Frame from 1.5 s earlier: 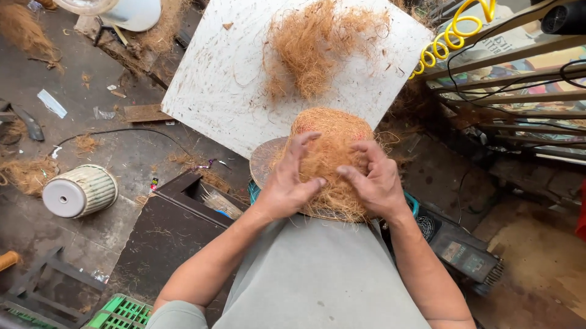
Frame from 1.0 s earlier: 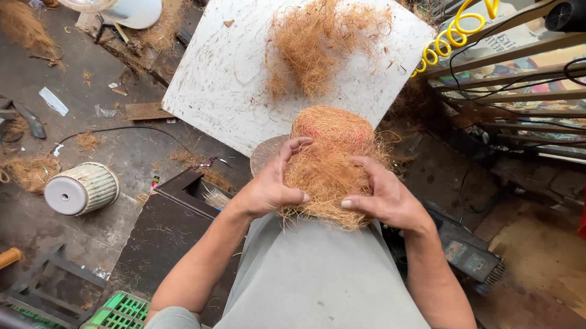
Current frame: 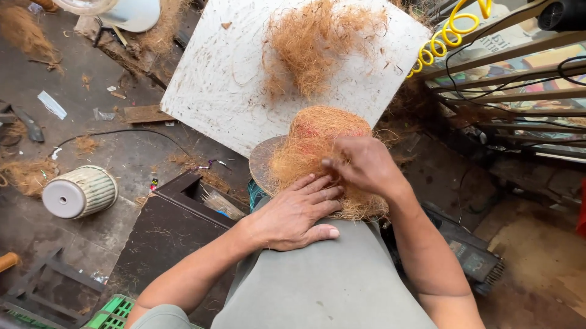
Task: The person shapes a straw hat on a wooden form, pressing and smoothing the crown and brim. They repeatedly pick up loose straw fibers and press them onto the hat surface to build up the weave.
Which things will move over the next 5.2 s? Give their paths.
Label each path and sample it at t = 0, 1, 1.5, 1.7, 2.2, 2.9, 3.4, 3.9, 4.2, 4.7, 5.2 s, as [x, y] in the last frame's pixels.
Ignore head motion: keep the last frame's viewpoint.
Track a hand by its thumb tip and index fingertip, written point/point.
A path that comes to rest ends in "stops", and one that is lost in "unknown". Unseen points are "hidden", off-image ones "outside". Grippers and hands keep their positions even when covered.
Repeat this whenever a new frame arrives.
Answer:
tuft of straw fibers: [322, 174] [335, 173] [341, 173] [336, 174] [328, 173] [348, 176] [350, 184] [338, 180] [334, 174] [327, 177] [325, 173]
left hand: [339, 235]/[342, 207] [327, 189]/[343, 145] [318, 162]/[319, 144] [324, 160]/[322, 150] [309, 142]/[308, 141] [331, 180]/[348, 135] [356, 177]/[374, 146] [346, 148]/[362, 119] [327, 136]/[335, 110] [320, 149]/[316, 151] [318, 148]/[314, 149]
right hand: [324, 162]/[327, 149] [344, 204]/[346, 145] [365, 164]/[370, 144] [343, 168]/[349, 144] [340, 179]/[331, 149] [372, 184]/[370, 165] [364, 160]/[366, 152] [344, 178]/[349, 140] [344, 184]/[350, 141] [334, 176]/[327, 148] [331, 178]/[333, 142]

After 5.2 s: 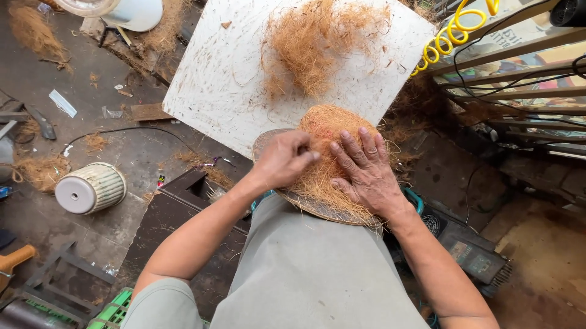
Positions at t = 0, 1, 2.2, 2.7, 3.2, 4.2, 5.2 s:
pile of loose straw fibers: [313, 44] [313, 44] [304, 39] [295, 43] [288, 51] [297, 51] [297, 51]
tuft of straw fibers: hidden hidden [351, 23] [361, 56] [487, 70] [333, 145] [348, 141]
left hand: [314, 153]/[310, 154] [292, 168]/[299, 115] [352, 59]/[351, 31] [333, 51]/[333, 54] [303, 47]/[312, 44] [308, 135]/[304, 124] [332, 157]/[335, 153]
right hand: [328, 183]/[329, 147] [386, 178]/[389, 151] [355, 29]/outside [372, 48]/[370, 48] [506, 57]/[515, 47] [363, 118]/[360, 124] [341, 152]/[346, 133]

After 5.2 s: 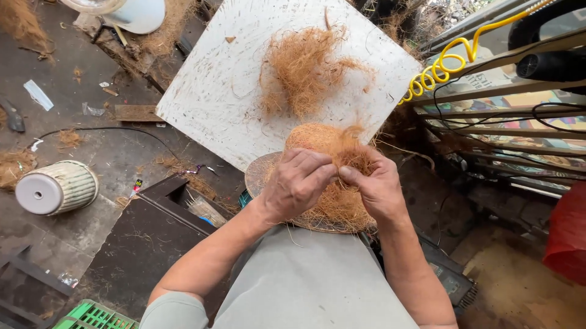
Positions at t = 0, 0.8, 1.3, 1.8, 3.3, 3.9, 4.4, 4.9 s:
tuft of straw fibers: [348, 160] [402, 153] [397, 166] [323, 174] [317, 179] [325, 181] stops
left hand: [334, 173]/[337, 170] [226, 82]/[230, 82] [251, 90]/[252, 68] [315, 174]/[311, 156] [309, 174]/[302, 172] [315, 179]/[304, 167] [311, 177]/[306, 176] [319, 186]/[311, 164]
right hand: [339, 169]/[345, 151] [398, 162]/[397, 141] [385, 172]/[394, 155] [346, 172]/[352, 156] [329, 192]/[326, 191] [449, 182]/[453, 177] [346, 181]/[344, 178] [332, 185]/[339, 175]

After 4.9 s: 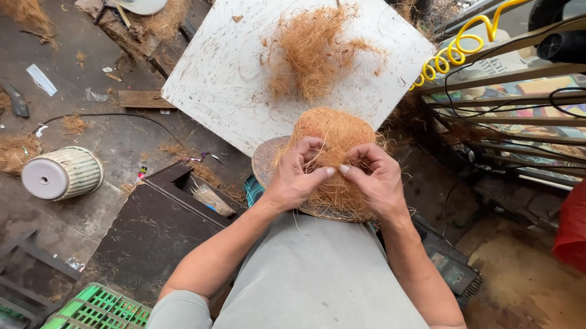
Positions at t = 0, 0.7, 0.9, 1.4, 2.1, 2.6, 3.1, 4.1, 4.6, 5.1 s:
straw hat on wooden form: [325, 166] [325, 166] [325, 166] [327, 163] [329, 165] [334, 163] [328, 163] [327, 165] [336, 163] [330, 168]
tuft of straw fibers: [333, 163] [341, 163] [340, 158] [350, 155] [344, 152] [339, 147] [336, 146] [340, 157] stops
left hand: [329, 166]/[321, 143] [326, 149]/[312, 150] [320, 147]/[312, 139] [338, 184]/[344, 134] [340, 158]/[350, 123] [331, 158]/[323, 146] [333, 161]/[330, 161] [335, 180]/[344, 141] [317, 185]/[324, 141] [337, 180]/[348, 133]
right hand: [342, 166]/[350, 155] [369, 155]/[369, 149] [374, 152]/[378, 147] [387, 155]/[383, 152] [335, 169]/[348, 123] [342, 163]/[344, 157] [341, 162]/[341, 162] [335, 188]/[342, 145] [370, 192]/[373, 161] [342, 186]/[355, 133]

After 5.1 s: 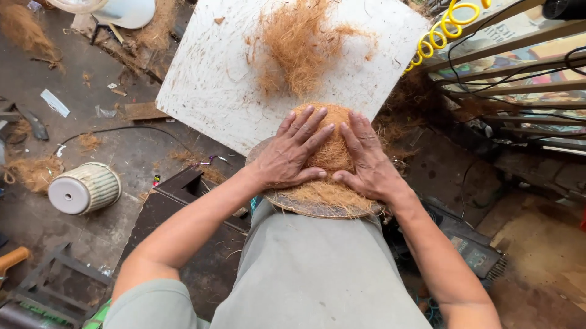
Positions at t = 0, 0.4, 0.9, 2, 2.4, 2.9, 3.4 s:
straw hat on wooden form: [320, 163] [323, 154] [323, 154] [323, 154] [323, 154] [323, 154] [318, 149]
pile of loose straw fibers: [297, 45] [297, 45] [300, 28] [293, 35] stops
tuft of straw fibers: hidden hidden [303, 66] [338, 165] [329, 177] [330, 181] [341, 183]
left hand: [329, 175]/[336, 125] [295, 124]/[288, 72] [296, 79]/[301, 52] [337, 174]/[341, 146] [301, 167]/[306, 155] [294, 173]/[305, 161] [327, 202]/[334, 171]
right hand: [333, 181]/[342, 125] [382, 114]/[382, 93] [289, 88]/[314, 65] [349, 167]/[344, 166] [361, 169]/[359, 183] [356, 183]/[371, 191] [364, 181]/[372, 174]

